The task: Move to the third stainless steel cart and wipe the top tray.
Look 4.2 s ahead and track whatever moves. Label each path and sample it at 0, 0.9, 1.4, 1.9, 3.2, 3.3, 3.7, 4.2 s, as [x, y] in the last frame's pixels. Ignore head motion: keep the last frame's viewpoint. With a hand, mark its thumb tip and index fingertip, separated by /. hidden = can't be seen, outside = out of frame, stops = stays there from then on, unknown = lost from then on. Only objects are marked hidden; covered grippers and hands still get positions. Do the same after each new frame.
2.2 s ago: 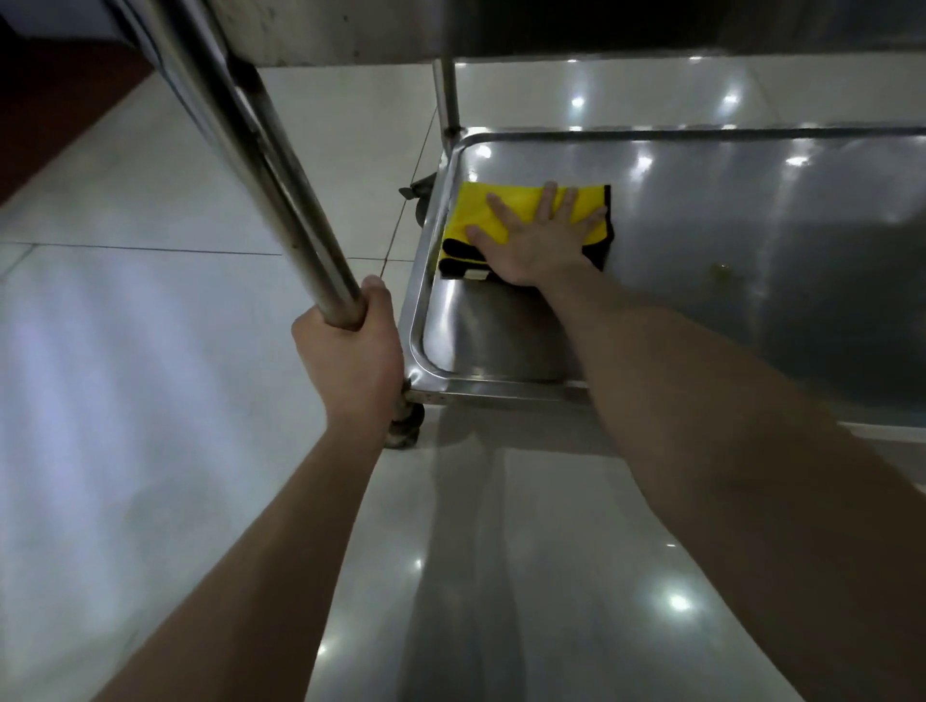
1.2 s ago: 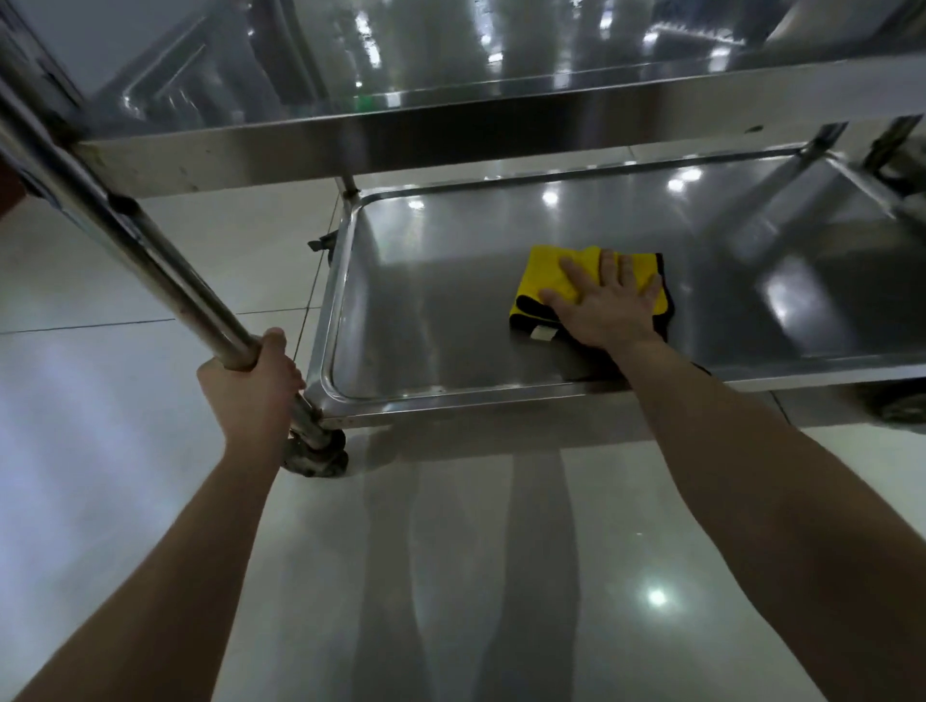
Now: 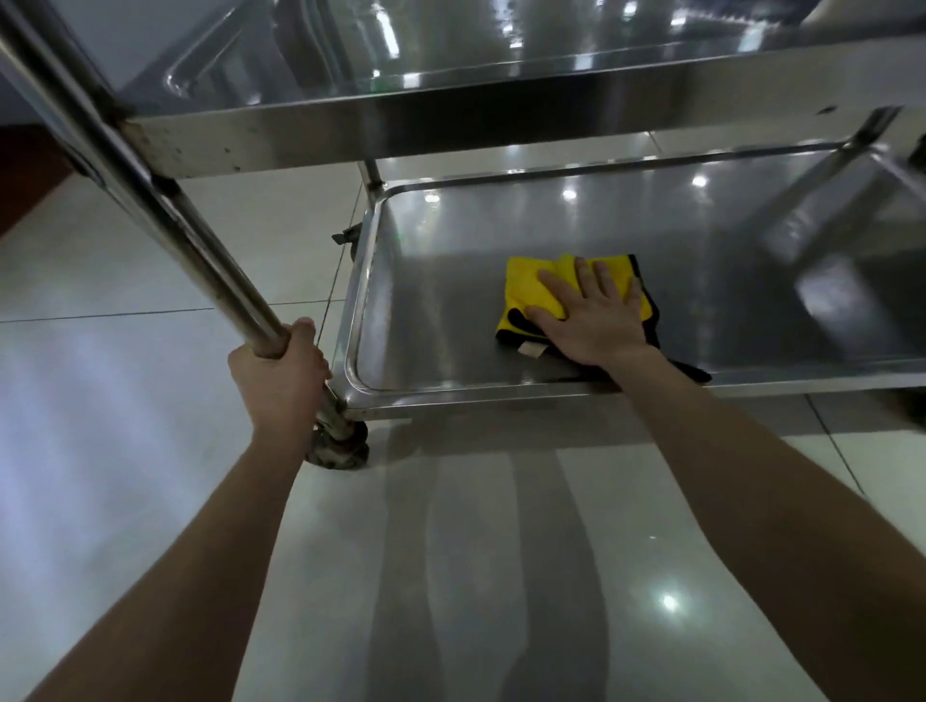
yellow cloth with black trim: [574, 302] [407, 344] [549, 332] [593, 330] [773, 255] [780, 263] [671, 319] [809, 311]
left hand: [306, 328]/[310, 347] [296, 316]/[304, 351] [411, 395]/[386, 405] [500, 324]/[478, 307] [550, 322]/[528, 307] [555, 323]/[531, 310] [553, 322]/[531, 315] [662, 314]/[626, 300]
right hand: [531, 308]/[548, 272] [370, 365]/[372, 325] [504, 343]/[503, 298] [568, 348]/[560, 306] [750, 251]/[758, 225] [746, 262]/[763, 235] [640, 336]/[637, 290] [740, 308]/[782, 274]

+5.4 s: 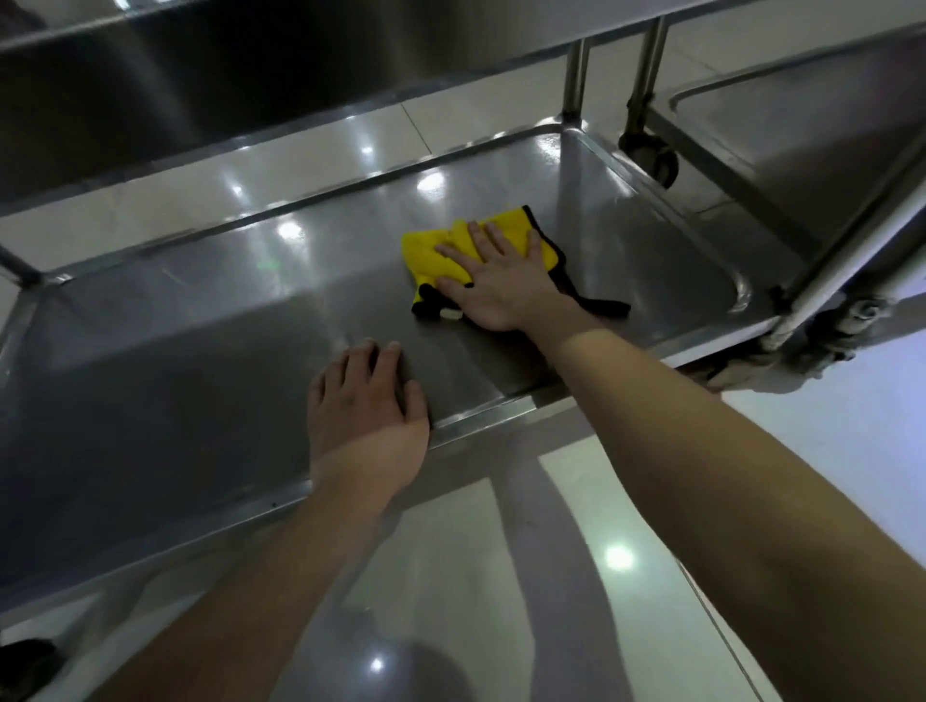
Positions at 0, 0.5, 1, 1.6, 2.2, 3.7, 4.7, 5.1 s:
yellow cloth with black trim: [482, 263] [605, 303] [561, 203] [488, 363] [438, 299] [221, 469] [112, 372] outside
left hand: [407, 385]/[390, 352] [410, 389]/[393, 359] [414, 390]/[393, 352] [376, 382]/[377, 361] [214, 431]/[197, 408] [79, 562]/[75, 488] outside outside
right hand: [438, 279]/[441, 241] [582, 323]/[569, 278] [506, 214]/[530, 179] [456, 396]/[441, 345] [386, 325]/[402, 268] [149, 536]/[162, 453] [16, 416]/[66, 350] outside

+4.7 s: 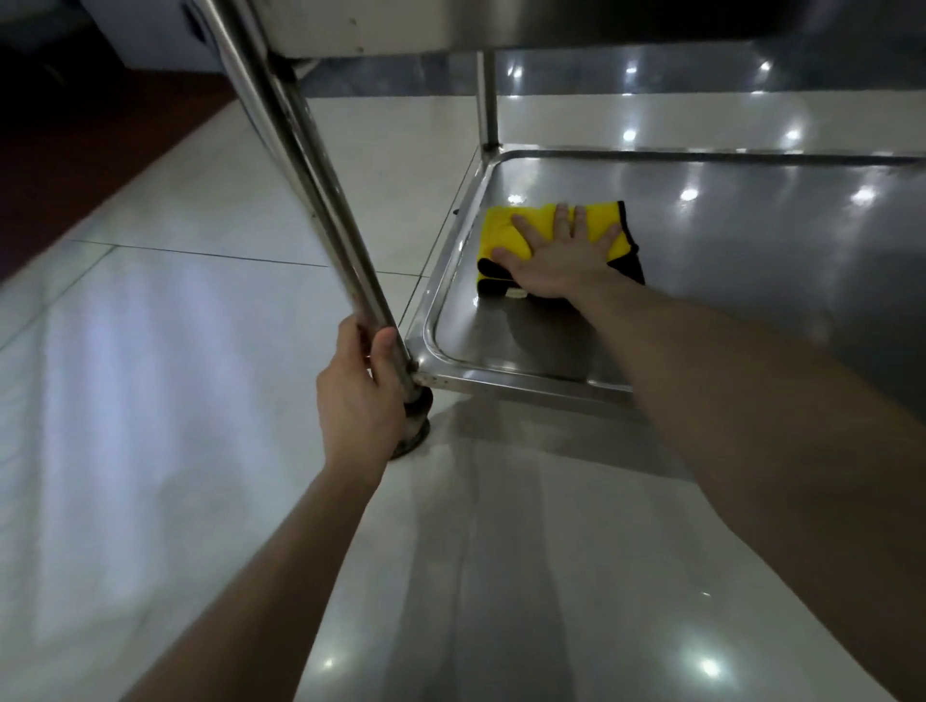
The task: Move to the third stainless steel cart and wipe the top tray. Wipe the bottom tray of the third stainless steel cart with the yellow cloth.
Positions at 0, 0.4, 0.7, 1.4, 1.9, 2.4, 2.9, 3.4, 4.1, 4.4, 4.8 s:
yellow cloth with black trim: [556, 248] [481, 333] [592, 376] [678, 484] [583, 471] hidden hidden hidden hidden hidden hidden
left hand: [378, 332]/[380, 344] [378, 327]/[379, 338] [381, 327]/[373, 333] [470, 465]/[482, 411] [443, 431]/[443, 385] unknown
right hand: [494, 250]/[522, 215] [430, 366]/[427, 313] [593, 434]/[545, 370] [696, 495]/[613, 434] [655, 568]/[570, 430] unknown

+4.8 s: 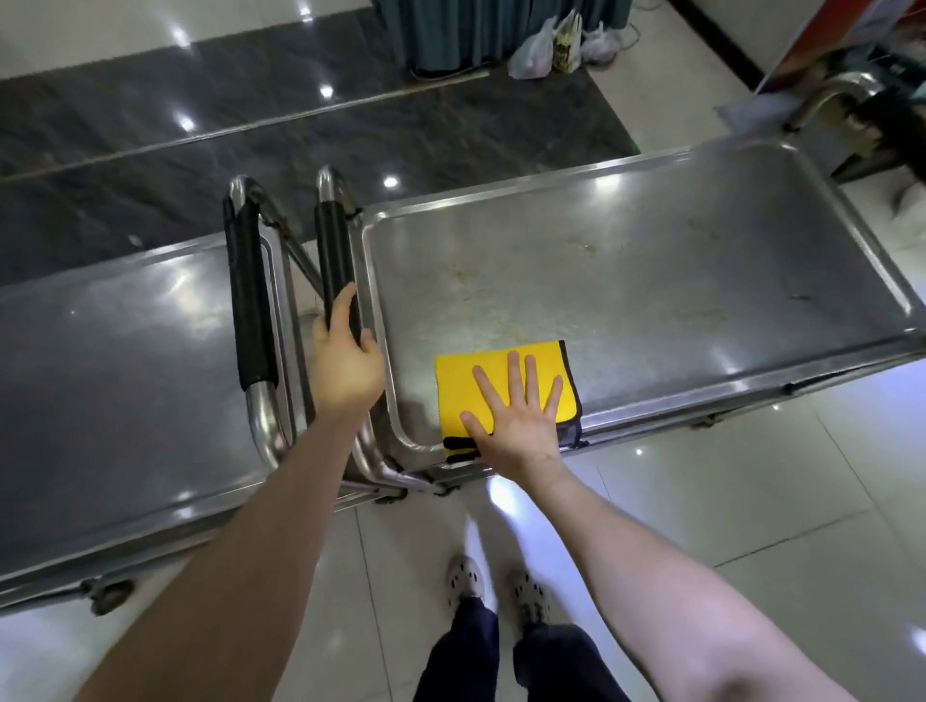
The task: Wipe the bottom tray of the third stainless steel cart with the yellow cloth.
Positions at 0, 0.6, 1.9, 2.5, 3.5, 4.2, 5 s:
yellow cloth with black trim: [505, 397] [541, 367] [543, 303] [516, 329] [470, 352] [627, 346] [498, 220]
stainless steel cart with black handle grips: [615, 297] [655, 279] [643, 279] [646, 276] [629, 279] [656, 289] [628, 277]
left hand: [360, 329]/[346, 280] [392, 293]/[385, 254] [406, 302]/[395, 260] [411, 307]/[400, 260] [407, 300]/[399, 257] [409, 312]/[397, 259] [405, 314]/[392, 258]
right hand: [468, 410]/[484, 364] [505, 391]/[511, 342] [509, 328]/[509, 288] [485, 357]/[479, 312] [436, 376]/[434, 335] [590, 368]/[594, 324] [461, 235]/[466, 205]

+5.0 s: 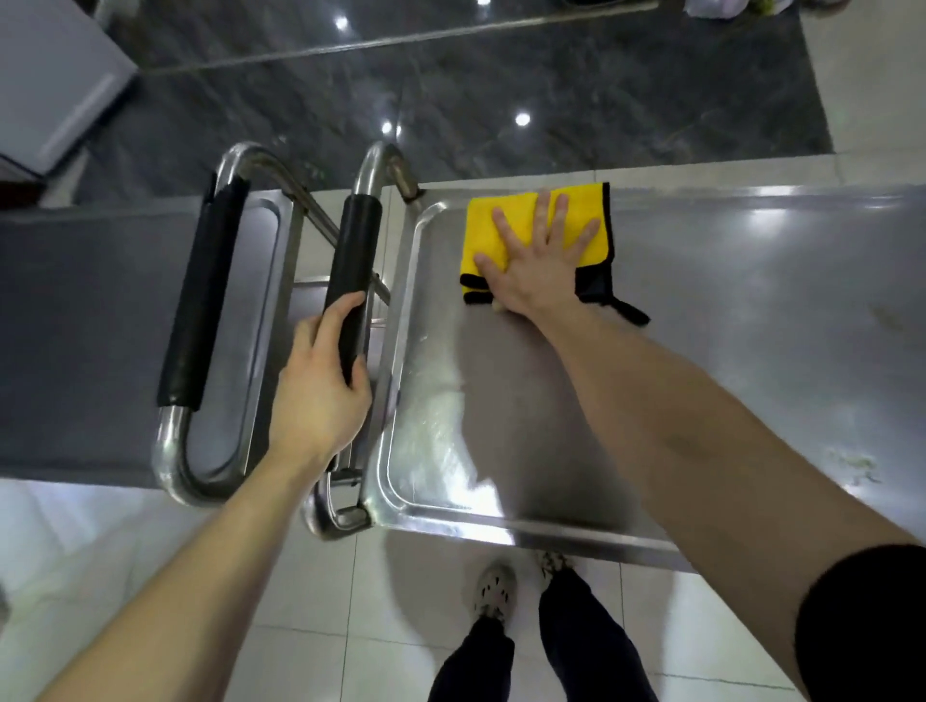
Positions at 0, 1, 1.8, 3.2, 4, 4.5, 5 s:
yellow cloth with black trim: [538, 242] [568, 474] [728, 501] outside [857, 298] [868, 271] [763, 195]
stainless steel cart with black handle grips: [680, 369] [703, 404] [707, 345] stops
left hand: [357, 357]/[349, 291] [355, 349]/[350, 287] [629, 429]/[635, 379] [736, 459]/[713, 320] [735, 448]/[719, 312] [734, 443]/[722, 308] [712, 414]/[707, 285]
right hand: [482, 254]/[505, 213] [529, 491]/[535, 439] [680, 511]/[699, 453] [892, 378]/[915, 329] [794, 306]/[816, 260] [815, 267]/[832, 227] [714, 209]/[723, 170]

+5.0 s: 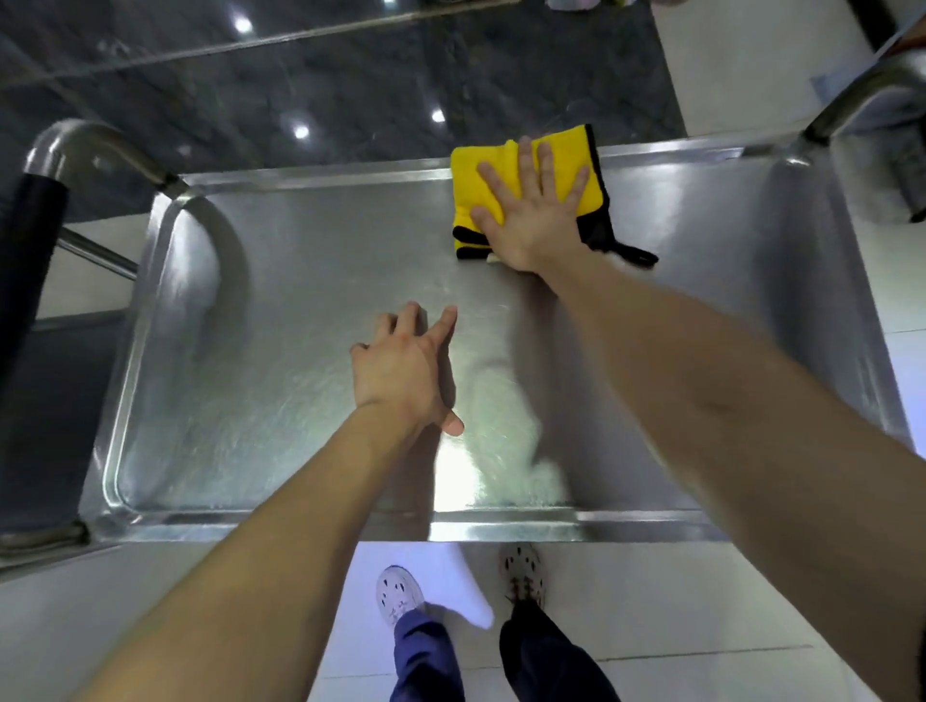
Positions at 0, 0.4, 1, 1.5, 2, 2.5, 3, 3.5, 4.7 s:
yellow cloth with black trim: [528, 192] [603, 416] [656, 411] [670, 342] [534, 383] [527, 376] [371, 332] [285, 197] [302, 451]
left hand: [469, 428]/[455, 293] [471, 437]/[457, 301] [487, 407]/[458, 291] [411, 387]/[361, 347] [342, 427]/[308, 385] [88, 384]/[38, 331] [62, 332]/outside [48, 337]/outside [217, 413]/[230, 407]
right hand: [479, 210]/[492, 169] [551, 433]/[564, 377] [616, 439]/[620, 380] [631, 376]/[631, 314] [483, 418]/[490, 357] [474, 406]/[485, 342] [332, 375]/[328, 316] [227, 226]/[237, 179] [328, 404]/[309, 346]

